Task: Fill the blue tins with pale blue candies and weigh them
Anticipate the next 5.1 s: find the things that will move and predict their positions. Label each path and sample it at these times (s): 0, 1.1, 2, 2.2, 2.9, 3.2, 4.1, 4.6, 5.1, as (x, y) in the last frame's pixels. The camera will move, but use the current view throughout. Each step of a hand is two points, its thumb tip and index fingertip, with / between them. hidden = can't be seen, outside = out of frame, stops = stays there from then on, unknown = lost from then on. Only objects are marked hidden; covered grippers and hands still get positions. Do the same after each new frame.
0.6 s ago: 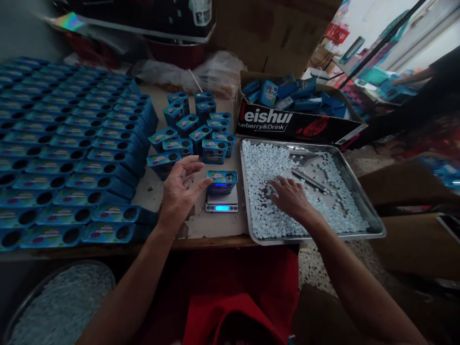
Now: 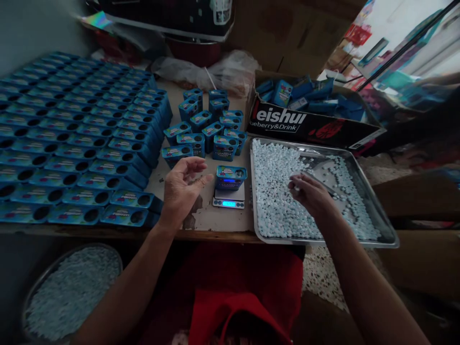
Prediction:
blue candy tin: (231, 177) (279, 169) (228, 178) (229, 178) (229, 178) (229, 178) (230, 178) (273, 175) (206, 164)
handful of pale blue candies: (296, 186) hidden (271, 177) (274, 180) (254, 172) (248, 168) (281, 177) hidden hidden
left hand: (213, 176)/(204, 162) (290, 167)/(295, 176) (230, 184)/(222, 173) (224, 185)/(212, 161) (207, 183)/(201, 169) (209, 181)/(204, 168) (233, 183)/(229, 170) (263, 174)/(269, 167) (209, 171)/(202, 149)
right hand: (290, 180)/(290, 183) (281, 165)/(277, 166) (271, 168)/(271, 169) (271, 168)/(272, 171) (246, 169)/(247, 166) (239, 170)/(242, 168) (276, 163)/(274, 176) (286, 176)/(282, 177) (270, 169)/(266, 166)

